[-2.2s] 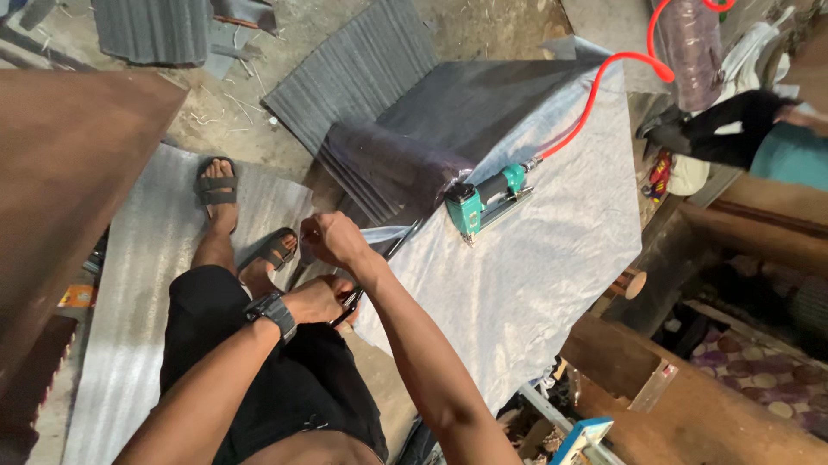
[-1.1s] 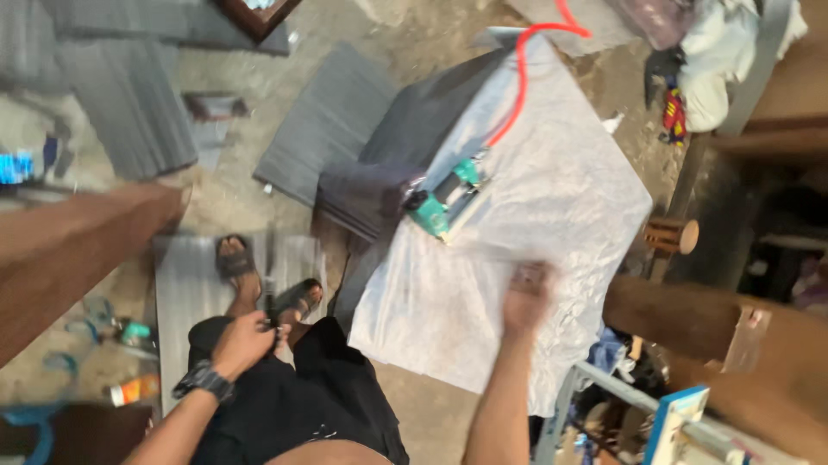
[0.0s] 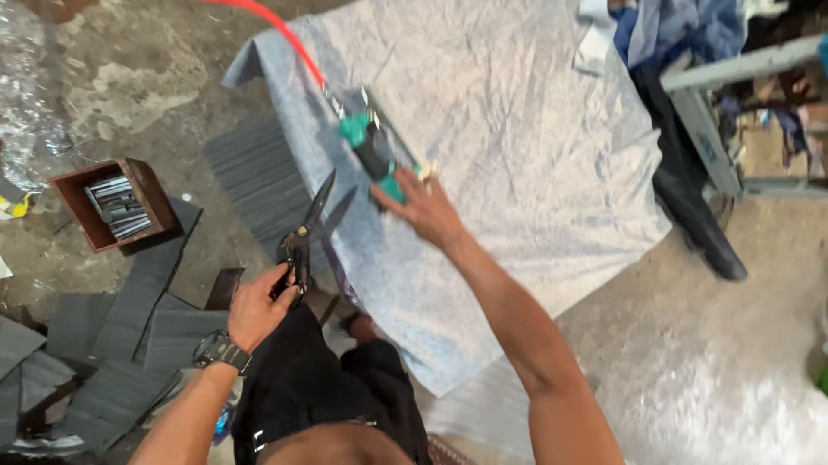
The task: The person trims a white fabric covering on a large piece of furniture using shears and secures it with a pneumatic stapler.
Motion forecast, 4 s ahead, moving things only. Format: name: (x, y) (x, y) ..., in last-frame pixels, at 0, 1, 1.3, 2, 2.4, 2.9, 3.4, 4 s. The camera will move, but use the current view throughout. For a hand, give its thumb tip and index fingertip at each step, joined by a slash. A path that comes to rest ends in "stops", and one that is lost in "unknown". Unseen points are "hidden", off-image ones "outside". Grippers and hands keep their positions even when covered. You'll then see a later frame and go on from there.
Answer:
black tailor's shears: (303, 235) (410, 230) (410, 230) (406, 234) (395, 248) (321, 368) (341, 352) (335, 354)
white fabric covering: (479, 168) (514, 204) (494, 199) (479, 191) (483, 200) (479, 211) (482, 217) (478, 219)
left hand: (295, 287)/(288, 265) (366, 308)/(364, 307) (391, 318)/(390, 316) (373, 255)/(374, 250) (371, 272)/(367, 264) (288, 406)/(281, 396) (313, 395)/(313, 383) (300, 398)/(304, 389)
right hand: (410, 201)/(373, 186) (415, 337)/(411, 330) (414, 344)/(413, 335) (387, 327)/(383, 320) (385, 321)/(383, 323) (385, 328)/(381, 325) (389, 328)/(386, 330) (388, 327)/(386, 331)

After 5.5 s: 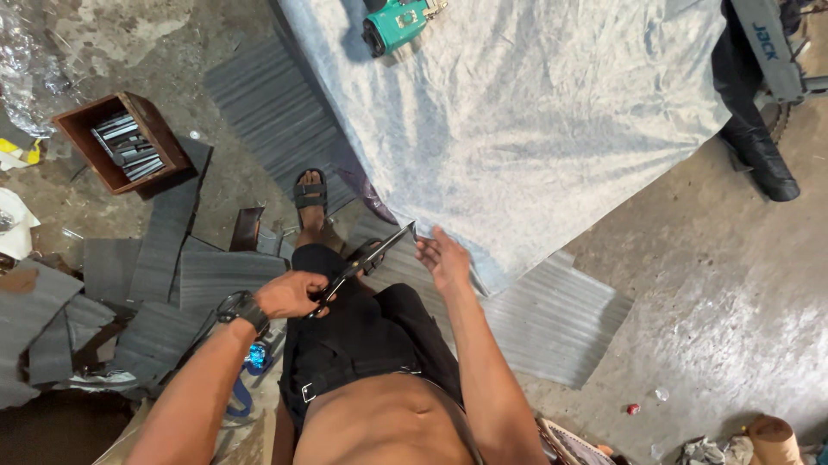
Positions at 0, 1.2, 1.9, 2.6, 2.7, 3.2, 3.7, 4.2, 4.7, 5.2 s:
black tailor's shears: (358, 265) (412, 143) stops
white fabric covering: (511, 103) (496, 78) (524, 102) (566, 140) (574, 146) (598, 183) (609, 196) (607, 181) (595, 171) (583, 167)
left hand: (325, 312)/(326, 299) (409, 214)/(411, 210) (405, 230)/(426, 227) (467, 311)/(478, 301) (472, 316)/(480, 303) (475, 297)/(479, 294) (478, 311)/(487, 306) (471, 313)/(485, 311) (467, 294)/(478, 293) (458, 293)/(474, 293)
right hand: (435, 230)/(429, 235) (444, 265)/(454, 257) (438, 259)/(449, 248) (455, 295)/(452, 290) (454, 296)/(451, 289) (467, 306)/(477, 303) (468, 307)/(479, 301) (469, 295)/(472, 294) (471, 308)/(478, 300) (466, 319)/(480, 309)

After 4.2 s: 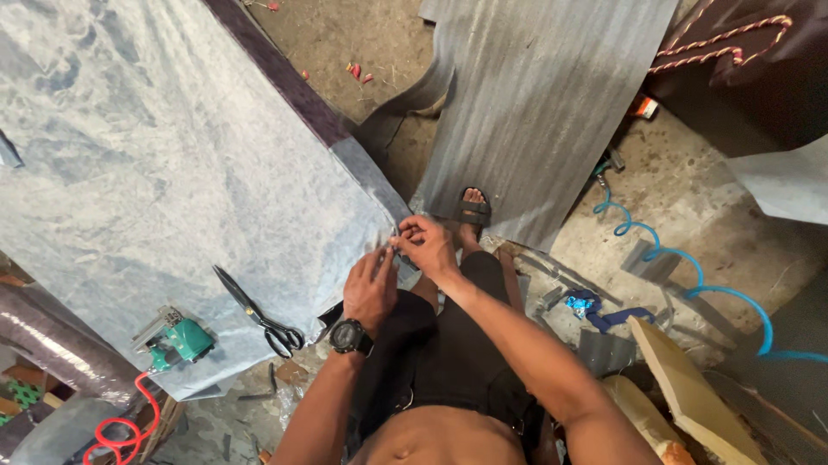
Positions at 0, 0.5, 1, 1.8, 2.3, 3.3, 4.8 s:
teal pneumatic stapler with red hose: (175, 340) (175, 340) (175, 340) (175, 340) (175, 340) (288, 244) (328, 234)
white fabric covering: (162, 187) (161, 208) (168, 218) (169, 222) (156, 205) (192, 192) (246, 199)
left hand: (393, 268)/(389, 250) (377, 264)/(374, 253) (371, 282)/(371, 263) (371, 297)/(371, 266) (281, 341)/(270, 327) (277, 279)/(297, 246) (338, 261)/(349, 242)
right hand: (396, 238)/(399, 228) (398, 253)/(385, 249) (406, 267)/(388, 256) (401, 263)/(388, 251) (388, 243)/(407, 222) (376, 241)/(393, 218) (382, 246)/(400, 221)

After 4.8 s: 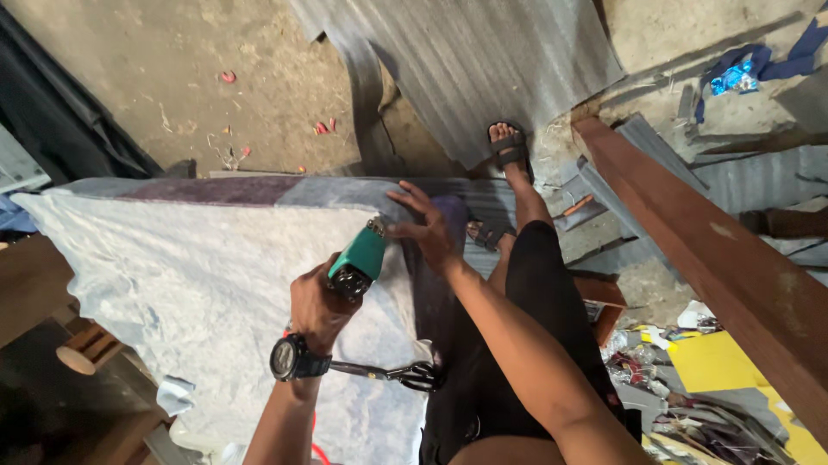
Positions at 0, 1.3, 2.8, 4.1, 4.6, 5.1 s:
teal pneumatic stapler with red hose: (352, 267) (362, 266) (366, 294) (388, 456) (387, 463) outside
white fabric covering: (239, 304) (241, 296) (248, 298) (234, 385) (271, 379) (320, 355)
left hand: (356, 285)/(350, 260) (360, 285)/(356, 255) (370, 310)/(361, 274) (424, 437)/(387, 439) (422, 450)/(385, 446) (417, 363)/(397, 356)
right hand: (394, 236)/(390, 200) (394, 233)/(391, 198) (400, 263)/(404, 203) (400, 304)/(394, 302) (408, 304)/(391, 308) (411, 300)/(391, 306)

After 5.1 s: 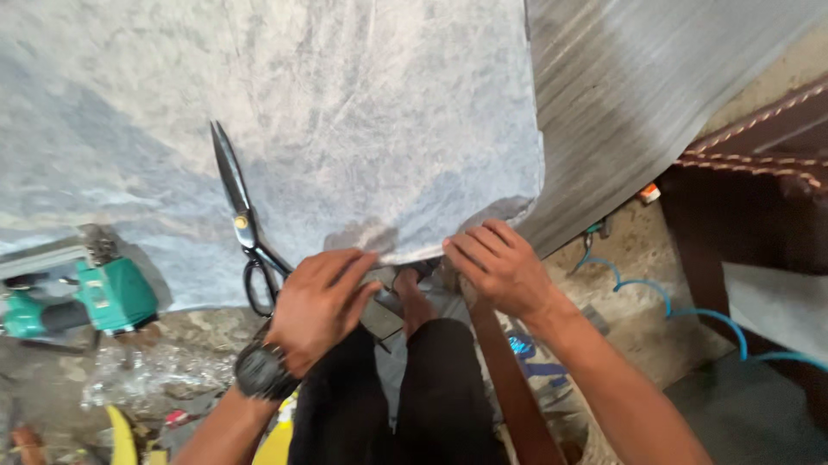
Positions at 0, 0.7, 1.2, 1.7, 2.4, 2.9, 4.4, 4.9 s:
teal pneumatic stapler with red hose: (78, 292) (78, 292) (78, 292) (78, 292) (78, 292) (78, 292) (78, 292) (154, 323)
white fabric covering: (285, 136) (310, 155) (305, 150) (312, 138) (313, 136) (304, 142) (221, 18) (249, 126)
thin frayed fabric strip: hidden (388, 266) (399, 298) (448, 309) hidden hidden hidden hidden
left hand: (361, 294)/(361, 265) (368, 265)/(367, 252) (370, 261)/(370, 251) (371, 272)/(372, 256) (365, 276)/(373, 256) (365, 285)/(383, 249) (240, 300)/(230, 267) (152, 365)/(130, 334)
right hand: (466, 265)/(447, 242) (394, 288)/(382, 270) (432, 324)/(420, 326) (510, 320)/(514, 320) (440, 261)/(427, 244) (454, 258)/(442, 242) (415, 257)/(410, 240) (410, 263)/(396, 250)

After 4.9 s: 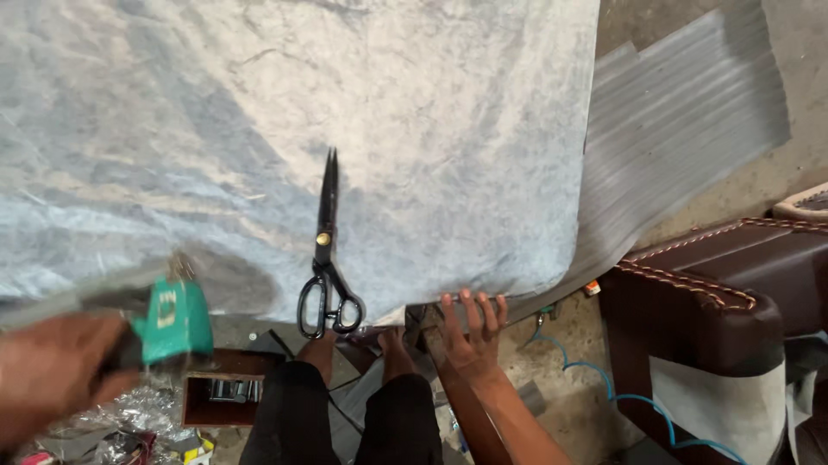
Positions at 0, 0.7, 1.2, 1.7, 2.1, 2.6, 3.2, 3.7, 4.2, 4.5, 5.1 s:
teal pneumatic stapler with red hose: (149, 323) (384, 356) (391, 355) (409, 347) (415, 348) (424, 350) (440, 345) (447, 343) (454, 347) (456, 342) (477, 333)
white fabric covering: (336, 149) (384, 180) (386, 180) (379, 176) (384, 177) (389, 174) (410, 169) (420, 165) (433, 168) (443, 168) (464, 162)
left hand: (134, 371)/(117, 331) (412, 382)/(410, 401) (419, 380)/(414, 392) (435, 378)/(426, 378) (440, 376)/(429, 374) (447, 378)/(437, 373) (462, 372)/(452, 363) (469, 375)/(458, 368) (475, 383)/(460, 370) (476, 378)/(462, 365) (498, 364)/(482, 349)
right hand: (451, 307)/(446, 291) (443, 311)/(432, 302) (442, 313)/(432, 301) (450, 316)/(444, 299) (454, 317)/(448, 302) (450, 315)/(453, 309) (475, 308)/(479, 301) (494, 307)/(496, 296) (502, 311)/(504, 304) (505, 313)/(508, 307) (523, 306)/(528, 298)

